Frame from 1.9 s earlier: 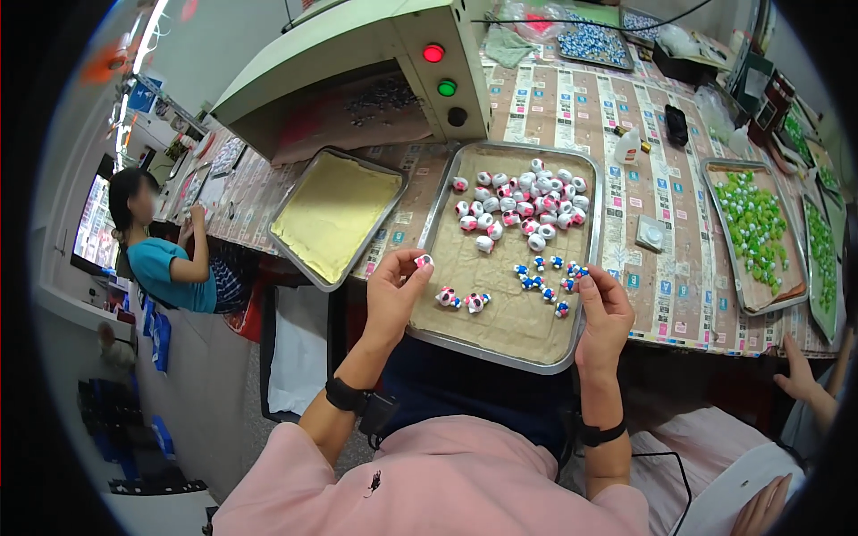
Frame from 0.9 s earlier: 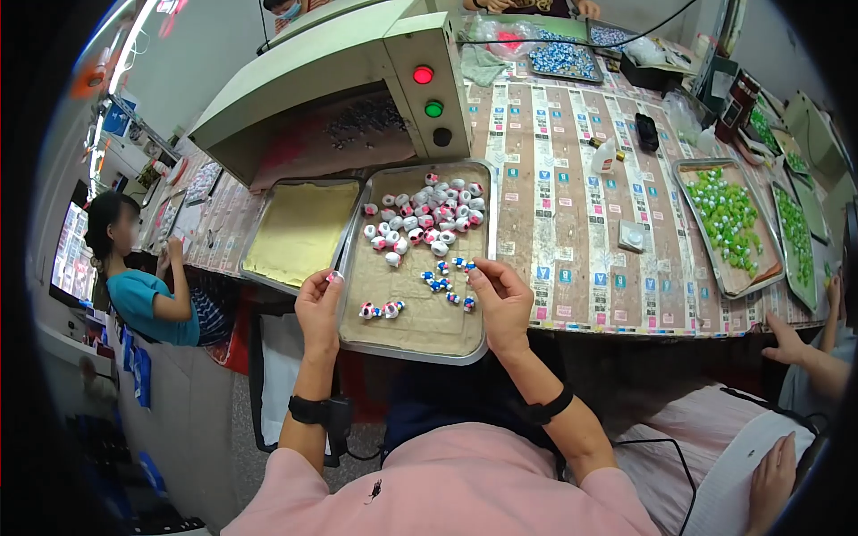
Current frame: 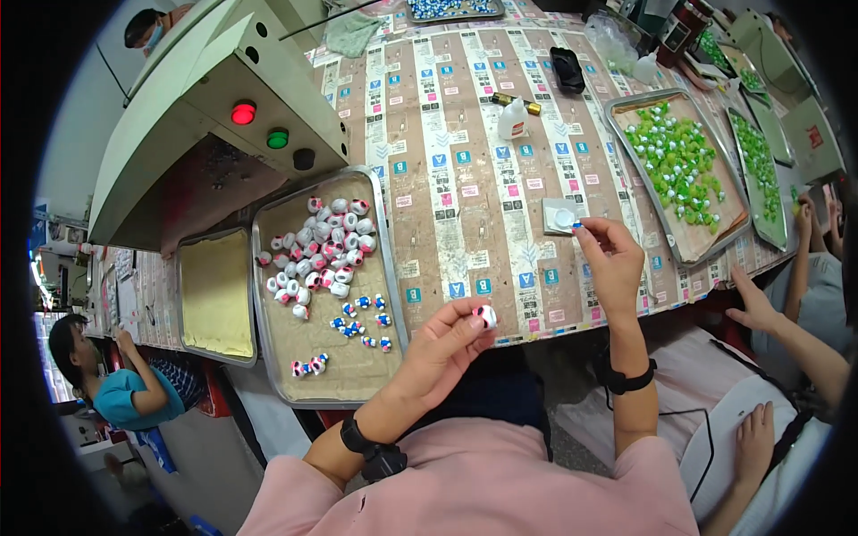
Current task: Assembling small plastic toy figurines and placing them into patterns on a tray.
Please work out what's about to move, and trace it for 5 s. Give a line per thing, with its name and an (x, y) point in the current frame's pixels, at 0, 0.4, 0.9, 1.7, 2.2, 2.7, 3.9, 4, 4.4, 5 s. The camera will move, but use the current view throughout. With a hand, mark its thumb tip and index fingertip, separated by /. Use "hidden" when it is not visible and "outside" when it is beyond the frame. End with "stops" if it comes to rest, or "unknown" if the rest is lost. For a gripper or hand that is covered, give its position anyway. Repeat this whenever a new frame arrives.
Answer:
white and pink toy head: (484, 316) (483, 307) (448, 328) (503, 297) (518, 232) (505, 235) (478, 319) stops
blue and white toy body: (576, 226) (577, 208) (570, 207) (578, 198) (572, 182) (548, 200) (517, 262) (515, 261) stops
small square glue dish: (562, 217) (562, 217) (562, 217) (562, 217) (560, 212) (535, 229) (505, 267) stops
left hand: (476, 321)/(485, 304) (474, 315)/(482, 295) (434, 337)/(450, 310) (504, 304)/(505, 286) (518, 235)/(514, 222) (508, 239)/(504, 226) (472, 323)/(475, 304) stops
right hand: (586, 229)/(588, 220) (583, 212)/(584, 202) (576, 210)/(578, 201) (581, 202)/(580, 194) (576, 186)/(575, 177) (556, 203)/(555, 194) (527, 266)/(529, 258) (525, 265)/(527, 255) (524, 266)/(524, 258) (523, 270)/(523, 264)

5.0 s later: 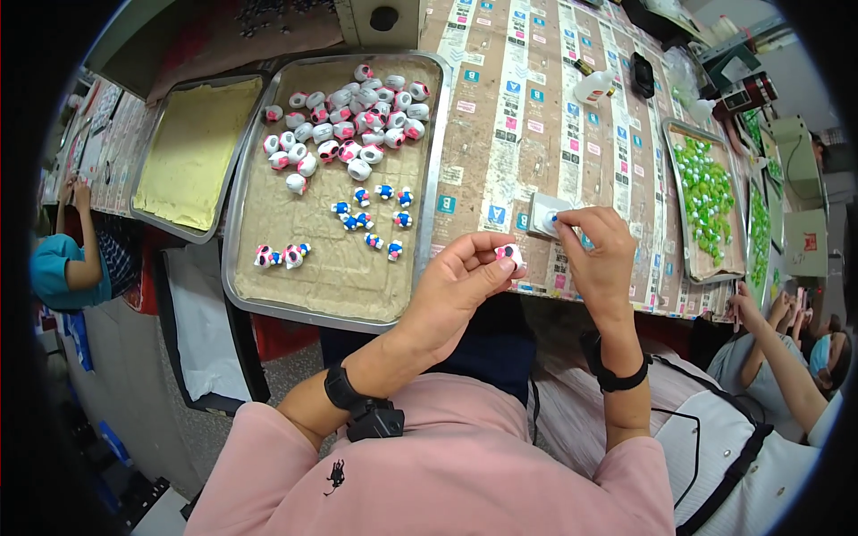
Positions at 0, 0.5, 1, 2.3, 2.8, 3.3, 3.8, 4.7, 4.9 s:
white and pink toy head: (508, 256) (511, 252) (522, 254) hidden (521, 302) (518, 308) (517, 310) (506, 314) (506, 316)
blue and white toy body: (554, 218) (559, 219) (554, 245) (542, 293) (538, 302) (536, 309) (535, 310) (528, 320) (525, 323)
right hand: (564, 227)/(568, 220) (569, 227)/(573, 221) (564, 248)/(564, 238) (546, 302)/(548, 296) (540, 314)/(545, 306) (537, 319)/(543, 312) (536, 321)/(542, 314) (525, 335)/(543, 312) (519, 340)/(533, 319)

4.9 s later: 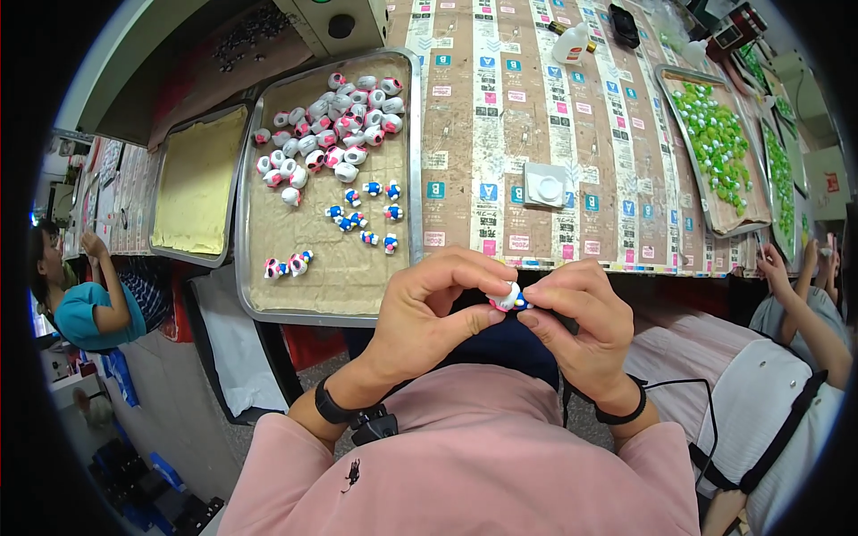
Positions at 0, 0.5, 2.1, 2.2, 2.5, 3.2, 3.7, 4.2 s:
white and pink toy head: (504, 296) (512, 297) (336, 269) (332, 272) stops
blue and white toy body: (521, 301) (528, 300) (349, 266) (344, 269) (340, 273) (337, 264) stops
white and pink toy head: (291, 196) (291, 196) (291, 196) (291, 196) (291, 196) (292, 197) (300, 232) (336, 292)
left hand: (498, 317)/(505, 291) (507, 315)/(514, 285) (352, 280)/(343, 256) (340, 281)/(331, 258) (334, 283)/(325, 264) (300, 206)/(292, 191) (312, 244)/(299, 220) (349, 305)/(340, 275)
right hand: (523, 319)/(531, 296) (531, 316)/(539, 290) (553, 291)/(549, 280) (546, 292)/(542, 281) (506, 290)/(502, 279) (431, 265)/(423, 248) (406, 255)/(393, 235) (380, 245)/(368, 231)

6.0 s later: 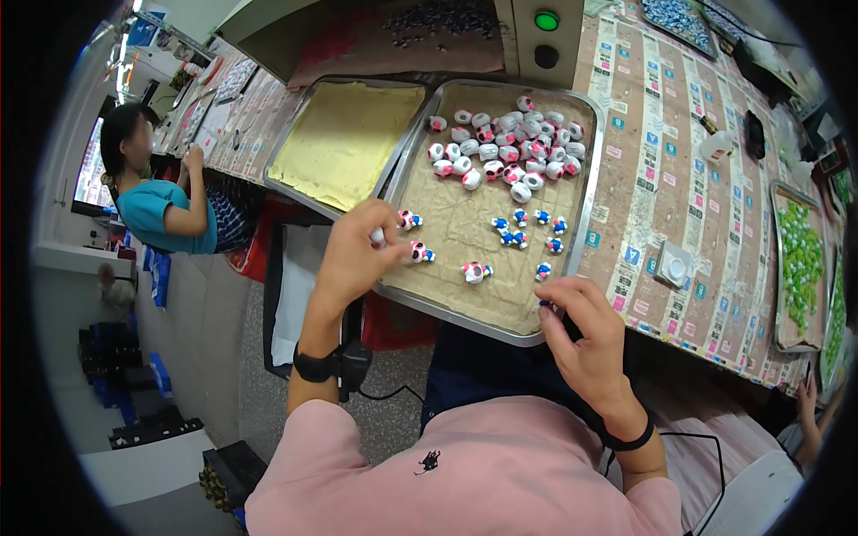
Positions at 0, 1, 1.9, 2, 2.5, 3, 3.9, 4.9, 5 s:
white and pink toy head: (378, 236) (407, 243) (375, 247) (378, 243) (572, 317) (629, 335) (629, 333) stops
blue and white toy body: (546, 304) (551, 309) (566, 313) (570, 315) (612, 318) (650, 332) (671, 324) (679, 267) (677, 266)
assembled pink, white and blue figurine: (418, 253) hidden (400, 249) stops
left hand: (406, 251)/(385, 241) (427, 259)/(414, 250) (390, 263)/(379, 251) (396, 263)/(387, 251) (568, 332)/(579, 295) (620, 335)/(635, 326) (626, 334)/(636, 320) stops
right hand: (549, 313)/(546, 294) (552, 317)/(551, 299) (570, 322)/(571, 303) (573, 323)/(575, 303) (615, 328)/(613, 303) (653, 341)/(655, 317) (673, 333)/(676, 313) (685, 274)/(687, 262) (685, 273)/(686, 261)

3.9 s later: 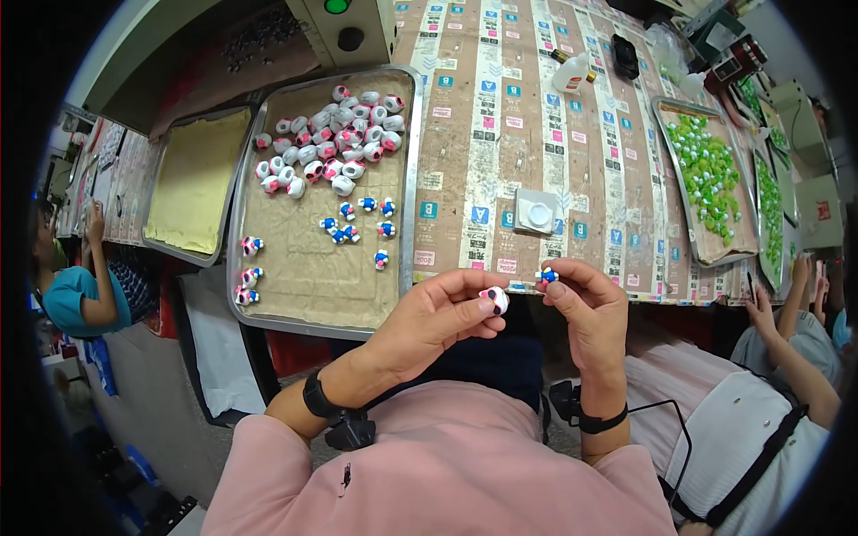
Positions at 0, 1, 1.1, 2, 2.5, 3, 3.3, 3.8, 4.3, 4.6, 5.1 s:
white and pink toy head: (493, 300) (490, 295) (490, 295) (502, 271) (508, 270) (513, 278) (510, 296) (502, 310) (498, 313) (499, 308) (481, 306)
blue and white toy body: (547, 276) (545, 212) (544, 212) (548, 214) (532, 264) (528, 276) (524, 297) (518, 312) (513, 315) (513, 311) (497, 310)
left hand: (488, 302)/(502, 282) (483, 304)/(497, 277) (482, 303)/(498, 278) (500, 280)/(509, 257) (504, 277)/(512, 254) (508, 286)/(515, 260) (509, 307)/(516, 278) (501, 322)/(511, 291) (495, 326)/(506, 293) (492, 325)/(504, 290) (477, 323)/(484, 293)
right hand: (551, 286)/(552, 263) (555, 217)/(553, 204) (555, 216)/(553, 203) (557, 224)/(557, 208) (541, 271)/(539, 250) (535, 286)/(534, 267) (528, 308)/(530, 290) (520, 322)/(524, 302) (516, 325)/(519, 305) (516, 324)/(520, 303) (506, 323)/(509, 306)

